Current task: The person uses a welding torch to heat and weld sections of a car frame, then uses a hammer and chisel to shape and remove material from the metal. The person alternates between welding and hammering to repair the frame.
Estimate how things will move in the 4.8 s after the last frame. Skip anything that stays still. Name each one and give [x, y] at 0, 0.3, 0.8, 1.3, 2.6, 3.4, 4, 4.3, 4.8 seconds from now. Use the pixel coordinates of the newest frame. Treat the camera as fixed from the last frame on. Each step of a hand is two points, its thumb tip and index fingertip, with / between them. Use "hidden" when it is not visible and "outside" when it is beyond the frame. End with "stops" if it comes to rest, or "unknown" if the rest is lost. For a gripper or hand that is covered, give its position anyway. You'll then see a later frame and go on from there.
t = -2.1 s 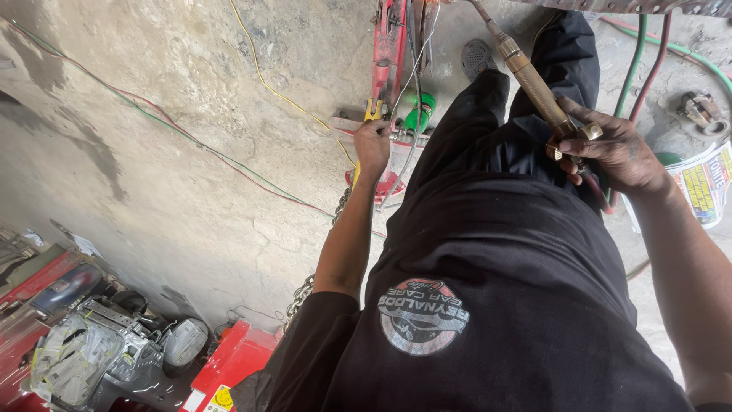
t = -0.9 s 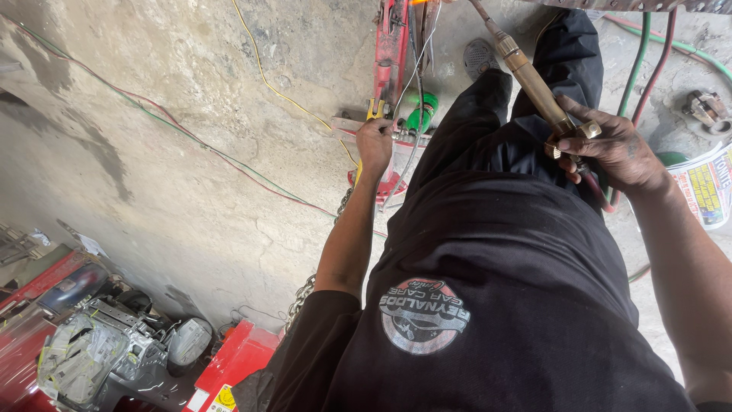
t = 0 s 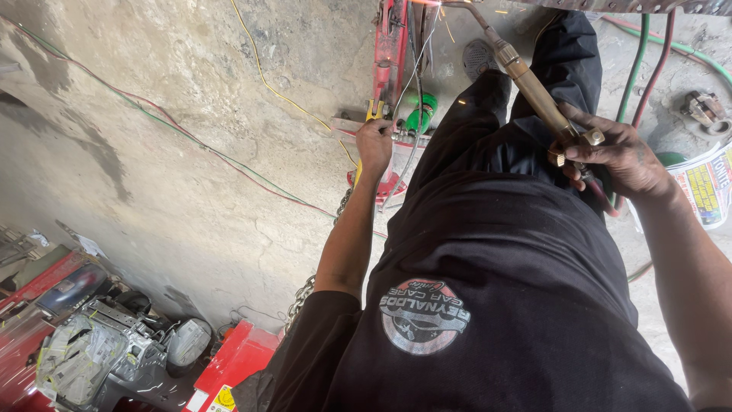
brass welding torch: [532, 89] [541, 94] [542, 84] outside outside outside outside outside [446, 42]
thin filler wire: [417, 61] [420, 61] [423, 58] [442, 6] [426, 1] [412, 67] [519, 94] [432, 115] [314, 145]
left hand: [392, 127]/[390, 120] [395, 125]/[394, 118] [397, 126]/[396, 121] [411, 111]/[409, 103] [397, 154]/[398, 148] [410, 190]/[411, 188] [429, 176]/[431, 172] [434, 186]/[435, 181] [363, 141]/[365, 139]
right hand: [570, 153]/[561, 111] [581, 161]/[568, 119] [583, 157]/[572, 112] [661, 117]/[693, 36] [725, 60]/[714, 17] [676, 29]/outside outside outside [526, 130]/[511, 54]

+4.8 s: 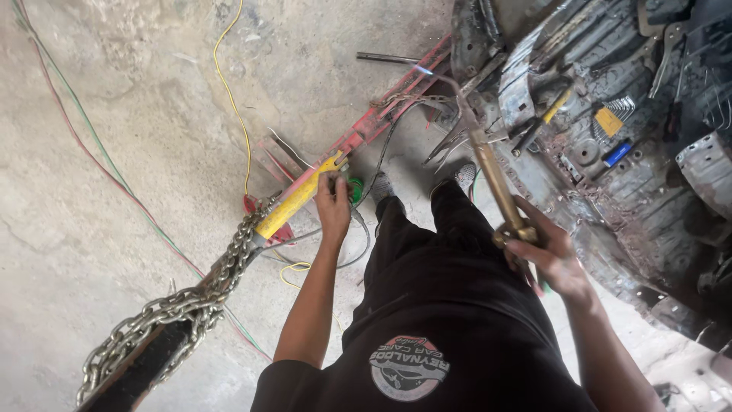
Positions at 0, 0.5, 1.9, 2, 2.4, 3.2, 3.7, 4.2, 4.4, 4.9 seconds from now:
brass welding torch: [488, 166] [404, 156] [413, 152] [415, 154] [424, 154] [417, 176] [414, 177] [417, 180] [418, 180] [423, 167]
thin filler wire: [294, 150] [340, 118] [342, 90] [343, 102] [350, 100] [334, 134] [312, 121] [315, 118] [320, 116] [329, 95]
yellow-handled hammer: [547, 117] [547, 117] [530, 129] [539, 130] [554, 125] hidden hidden hidden hidden [562, 100]
left hand: [341, 178]/[343, 178] [385, 156]/[391, 148] [396, 131]/[408, 143] [397, 134]/[410, 145] [409, 137]/[421, 149] [397, 159]/[411, 170] [396, 163]/[411, 174] [397, 165]/[412, 173] [400, 165]/[413, 173] [406, 151]/[421, 163]
right hand: [512, 244]/[515, 197] [437, 216]/[436, 170] [497, 142]/[498, 146] [511, 143]/[513, 146] [536, 149]/[535, 146] outside/[527, 4] [530, 2]/[532, 6] outside/[526, 12] [535, 5]/[531, 17] [554, 113]/[550, 111]

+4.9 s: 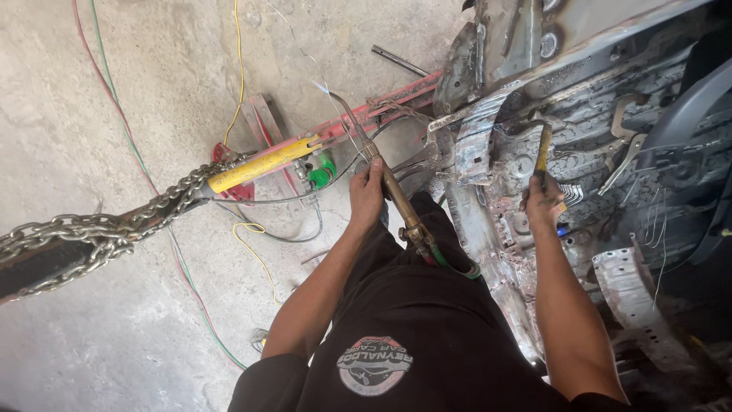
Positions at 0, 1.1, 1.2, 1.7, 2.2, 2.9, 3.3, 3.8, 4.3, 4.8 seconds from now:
brass welding torch: [389, 180] [343, 152] [335, 152] [334, 155] [357, 176] [453, 267] [521, 297] [569, 246] [580, 215] [584, 220]
thin filler wire: [323, 80] [327, 82] [323, 81] [323, 77] [321, 60] [421, 242] hidden hidden hidden hidden
yellow-handled hammer: [541, 164] [476, 213] [472, 203] [553, 209] [510, 181] stops
left hand: [377, 160]/[390, 175] [362, 147]/[374, 165] [357, 150]/[368, 168] [354, 159]/[364, 178] [360, 169]/[368, 187] [414, 243]/[418, 247] [412, 268]/[416, 269] [319, 226]/[320, 229] [298, 244]/[299, 245] [298, 251]/[299, 251]
right hand: [532, 173]/[531, 169] [474, 245]/[483, 241] [470, 235]/[481, 232] [537, 234]/[540, 233] [403, 238]/[411, 217] [427, 319]/[447, 300] [466, 327]/[476, 319] [539, 259]/[553, 246] [539, 233]/[550, 237] [547, 241]/[574, 229]

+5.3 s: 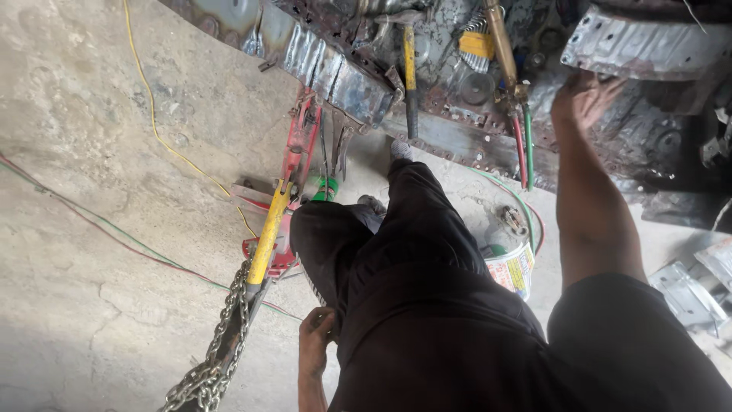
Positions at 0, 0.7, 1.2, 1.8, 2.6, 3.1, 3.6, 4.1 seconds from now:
wooden wire brush: hidden hidden hidden hidden [239, 117] [162, 68] outside [114, 45]
left hand: [333, 314]/[337, 312] [296, 322]/[306, 336] [267, 241]/[266, 242] [141, 172]/[150, 176] [147, 120]/[149, 98] [150, 77]/[180, 55] outside [93, 45]/[139, 73]

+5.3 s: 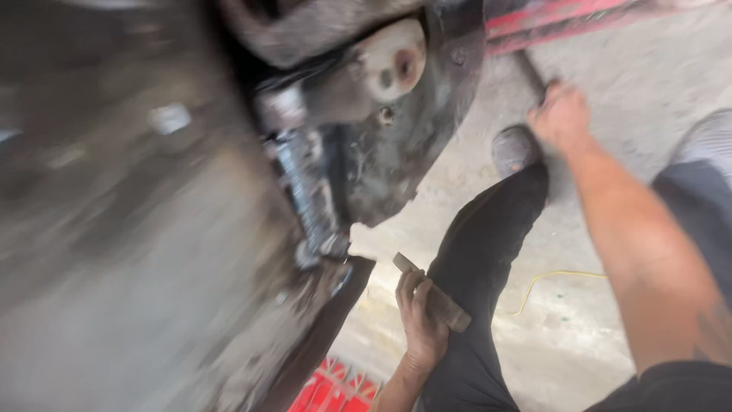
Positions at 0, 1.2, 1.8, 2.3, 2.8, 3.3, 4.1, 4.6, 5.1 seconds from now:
wooden wire brush: [432, 293] [350, 330] [362, 345] [367, 336] [388, 330] [384, 326] [397, 321] stops
steel ball-peen hammer: [533, 78] outside outside [455, 384] [431, 334] [422, 332] [433, 369] [427, 388] outside
left hand: [440, 309]/[428, 280] [357, 338]/[347, 317] [367, 358]/[359, 331] [376, 352]/[362, 325] [394, 338]/[380, 312] [394, 338]/[384, 310] [396, 331]/[386, 303] stops
right hand: [534, 106]/[555, 83] outside/[413, 410] [417, 398]/[426, 392] [437, 384]/[449, 374] [417, 354]/[431, 343] [414, 361]/[429, 354] [419, 371]/[430, 356] [417, 378]/[429, 365] [422, 401]/[434, 390]

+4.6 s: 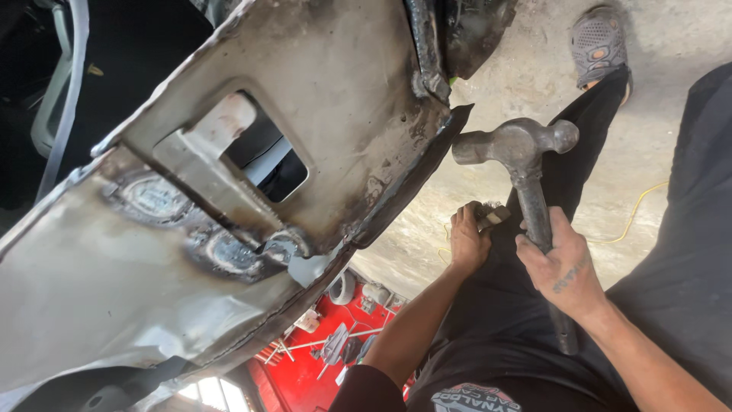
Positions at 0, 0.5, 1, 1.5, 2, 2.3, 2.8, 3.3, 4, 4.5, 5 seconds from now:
wooden wire brush: [488, 219] [492, 217] [486, 214] [469, 211] [465, 211] [453, 199] [449, 190] [436, 217] [382, 197] [384, 189] [389, 199]
steel ball-peen hammer: [533, 208] [545, 217] [560, 231] [527, 226] [514, 244] [576, 261] [503, 241] [465, 247] [466, 245] [482, 257] [498, 262]
left hand: [488, 229]/[478, 203] [493, 228]/[480, 202] [489, 225]/[475, 199] [473, 222]/[460, 198] [469, 221]/[454, 198] [460, 213]/[445, 189] [454, 205]/[439, 179] [451, 233]/[434, 213] [391, 209]/[377, 187] [391, 202]/[380, 180] [395, 213]/[382, 192]
right hand: [517, 236]/[529, 225] [523, 250]/[535, 242] [528, 268]/[539, 262] [493, 262]/[503, 252] [495, 271]/[506, 259] [535, 282]/[550, 269] [469, 263]/[481, 253] [431, 256]/[450, 245] [435, 252]/[450, 245] [447, 261]/[464, 248] [476, 282]/[496, 262]

